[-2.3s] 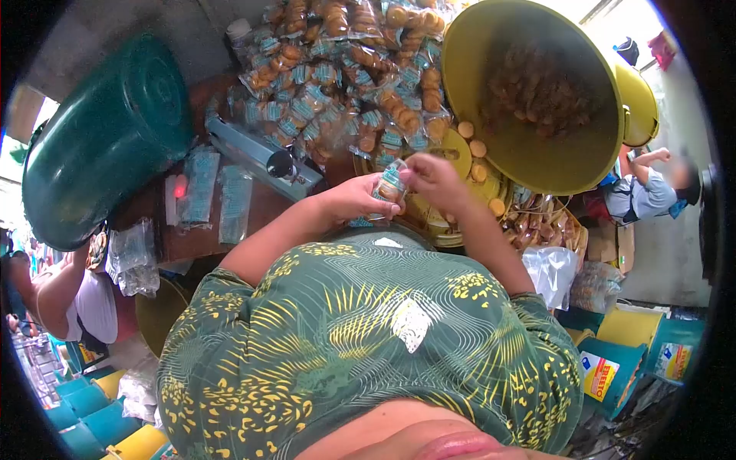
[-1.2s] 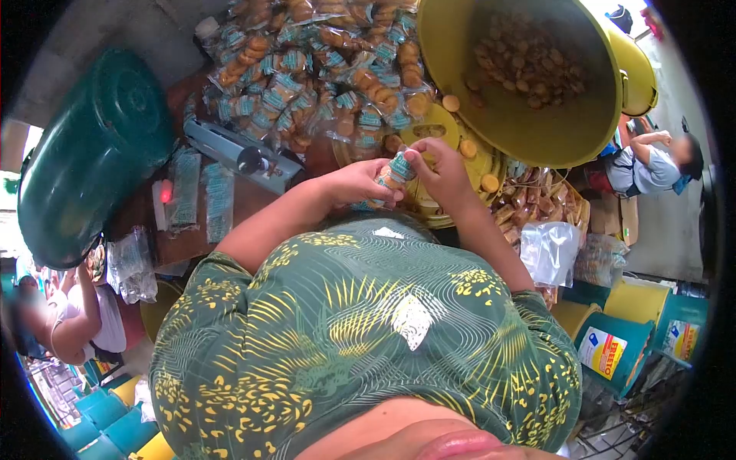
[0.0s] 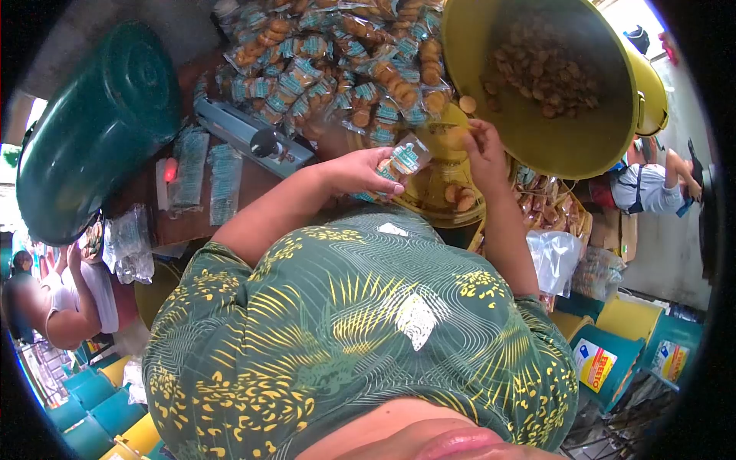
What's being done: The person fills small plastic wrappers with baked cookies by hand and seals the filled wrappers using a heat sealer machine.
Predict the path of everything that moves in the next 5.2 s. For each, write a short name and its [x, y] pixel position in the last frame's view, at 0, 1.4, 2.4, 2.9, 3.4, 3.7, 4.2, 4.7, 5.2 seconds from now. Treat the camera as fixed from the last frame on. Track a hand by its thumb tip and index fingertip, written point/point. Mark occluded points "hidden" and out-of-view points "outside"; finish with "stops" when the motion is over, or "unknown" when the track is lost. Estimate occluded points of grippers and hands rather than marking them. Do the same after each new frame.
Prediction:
clear and teal cookie wrapper: [397, 167] [282, 191] [284, 180] [286, 224] hidden hidden hidden hidden hidden
clear and teal cookie wrapper: hidden hidden hidden hidden hidden hidden [205, 153] [152, 152] [193, 164]
blue heat sealer: [253, 137] [257, 122] [280, 129] [279, 132] stops
round golden cookie: hidden hidden hidden hidden hidden [524, 93] [504, 122] [495, 128] [495, 128]
small bunch of golden cookies: hidden hidden hidden hidden hidden hidden hidden [515, 85] [486, 147]
left hand: [401, 191]/[408, 169] [264, 199]/[267, 186] [290, 149]/[283, 145] [304, 242]/[307, 195] [220, 134]/[207, 133] [233, 165]/[218, 157] [227, 174]/[217, 176] [135, 149]/[141, 137] [153, 155]/[201, 146]
right hand: [464, 136]/[462, 127] [293, 160]/[286, 118] [322, 149]/[290, 131] [344, 161]/[324, 140] [497, 105]/[504, 102] [517, 92]/[523, 93] [498, 123]/[506, 122] [523, 81]/[522, 79] [492, 143]/[496, 141]

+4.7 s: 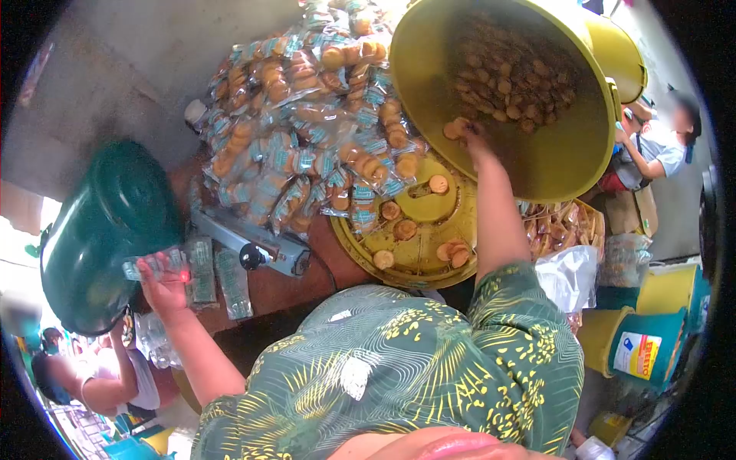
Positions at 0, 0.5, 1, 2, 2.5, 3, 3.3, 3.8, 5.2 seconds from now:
clear and teal cookie wrapper: [155, 266] [179, 296] [313, 260] [341, 283] [354, 294] [367, 294] [371, 292] [378, 265] [380, 267]
round golden cookie: [438, 184] [438, 184] [438, 184] [438, 184] [438, 184] [438, 184] [438, 184] [425, 175] hidden
small bunch of golden cookies: [455, 129] [432, 205] [436, 215] [360, 268] [372, 297] [389, 280] [384, 276] [384, 257] hidden
left hand: [141, 266]/[144, 254] [155, 296]/[182, 282] [312, 253]/[317, 256] [349, 287]/[354, 254] [362, 296]/[369, 266] [379, 303]/[382, 273] [383, 304]/[386, 279] [382, 284]/[392, 264] [385, 282]/[399, 258]
right hand: [461, 122]/[462, 119] [436, 201]/[442, 195] [433, 212]/[439, 204] [374, 275]/[376, 262] [387, 305]/[389, 296] [393, 282]/[392, 267] [388, 273]/[394, 266] [417, 187]/[421, 182] [396, 239]/[394, 231]

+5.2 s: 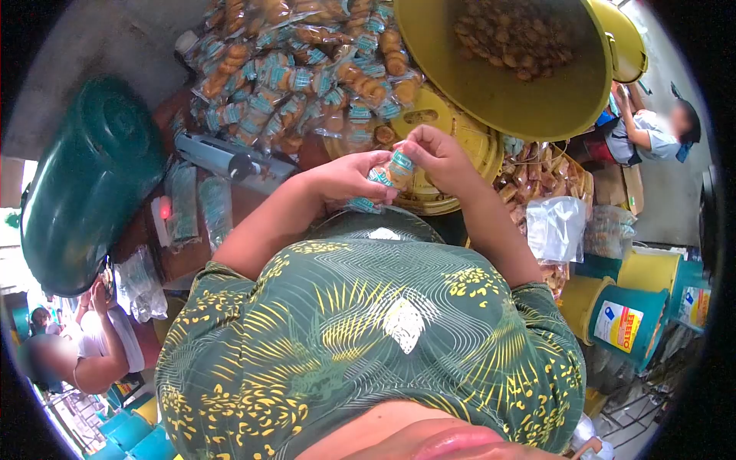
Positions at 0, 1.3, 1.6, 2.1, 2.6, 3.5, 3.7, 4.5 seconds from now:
clear and teal cookie wrapper: [385, 181] [373, 150] [349, 151] [338, 152] stops
left hand: [393, 195]/[404, 173] [373, 182]/[380, 162] [353, 180]/[357, 163] [342, 178]/[349, 161] [340, 176]/[347, 160] [340, 175]/[348, 164] [340, 175]/[347, 165] [338, 175]/[346, 158]
right hand: [403, 152]/[400, 145] [434, 182]/[443, 163] [433, 175]/[445, 162] [430, 176]/[436, 152] [440, 178]/[448, 154] [442, 170]/[446, 161] [439, 174]/[443, 162] [445, 180]/[448, 165]

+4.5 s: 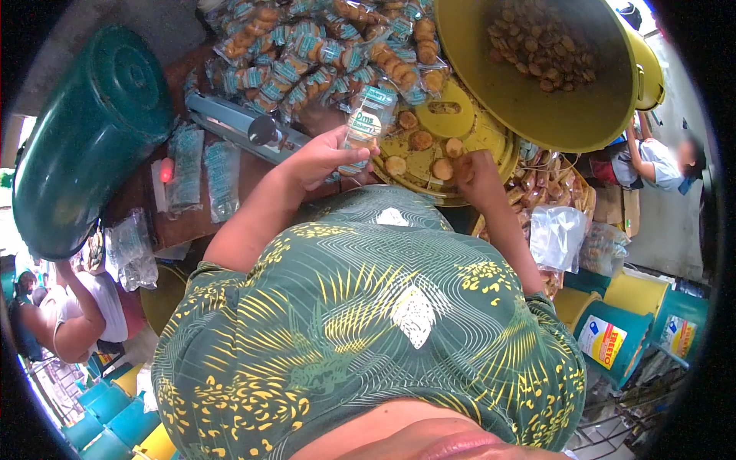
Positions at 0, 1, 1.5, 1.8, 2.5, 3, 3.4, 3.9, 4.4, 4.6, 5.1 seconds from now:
clear and teal cookie wrapper: [363, 129] [377, 133] [389, 139] [365, 144] [250, 171] [256, 168] [257, 174] outside hidden hidden hidden
small bunch of golden cookies: [463, 170] [482, 155] [421, 119] hidden hidden hidden hidden hidden hidden hidden hidden
left hand: [367, 153]/[373, 138] [376, 165]/[387, 137] [389, 170]/[402, 141] [370, 171]/[383, 140] [233, 177]/[239, 167] [235, 159]/[240, 150] [272, 141]/[261, 134] outside [528, 320]/[546, 290] [535, 248]/[550, 228] [193, 68]/[191, 58]
right hand: [462, 175]/[468, 160] [478, 153]/[480, 149] [417, 116]/[421, 97] [385, 116]/[386, 85] [279, 87]/[267, 66] [296, 137]/[262, 118] [301, 132]/[275, 121] [390, 138]/[387, 121] [438, 127]/[438, 116] [463, 89]/[464, 77] [494, 32]/[505, 26]

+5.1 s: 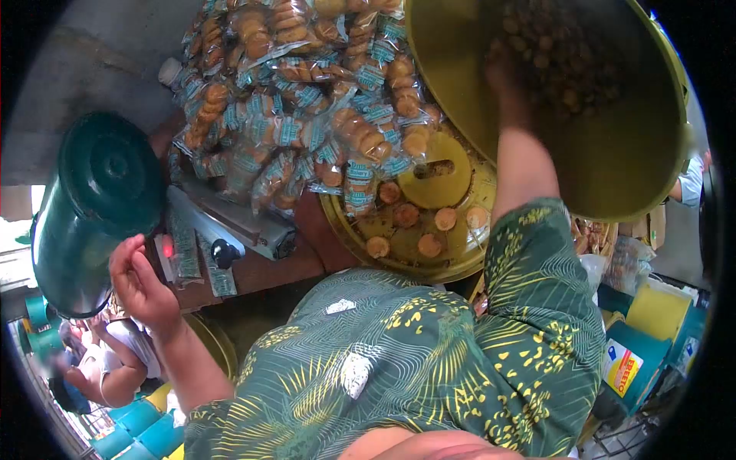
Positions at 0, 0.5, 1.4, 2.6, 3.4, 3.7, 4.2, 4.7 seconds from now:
clear and teal cookie wrapper: hidden hidden [184, 229] [280, 284] [335, 283] [342, 275] [339, 282] [336, 291]
small bunch of golden cookies: hidden [446, 183] [445, 185] [450, 230] [374, 255] [368, 254] [369, 273] hidden
left hand: [139, 252]/[133, 240] [213, 240]/[199, 237] [189, 230]/[183, 227] [263, 280]/[264, 265] [337, 286]/[338, 263] [333, 276]/[337, 257] [336, 276]/[342, 256] [352, 302]/[365, 257]
right hand: [483, 62]/[496, 50] [444, 200]/[451, 174] [438, 203]/[452, 180] [435, 243]/[449, 215] [387, 250]/[390, 233] [380, 250]/[382, 233] [380, 270]/[383, 253] [342, 281]/[350, 270]

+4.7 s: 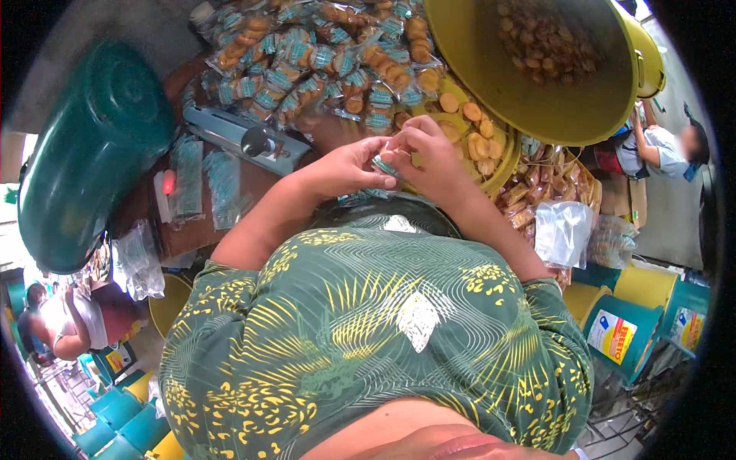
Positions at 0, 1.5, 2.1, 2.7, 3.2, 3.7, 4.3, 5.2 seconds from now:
clear and teal cookie wrapper: [379, 172] [356, 168] [361, 166] [358, 165] [356, 170] [356, 181] [365, 173] [360, 173]
small bunch of golden cookies: hidden hidden [442, 134] [442, 135] [432, 132] [403, 150] [389, 144] hidden
left hand: [396, 181]/[404, 147] [367, 177]/[380, 144] [373, 178]/[386, 146] [369, 177]/[381, 145] [368, 181]/[387, 149] [375, 193]/[391, 164] [392, 176]/[399, 152] [379, 183]/[393, 153]
right hand: [391, 153]/[396, 146] [445, 144]/[451, 127] [431, 142]/[443, 124] [435, 145]/[443, 121] [428, 147]/[430, 122] [411, 144]/[404, 131] [391, 138]/[400, 133] [394, 130]/[396, 128]

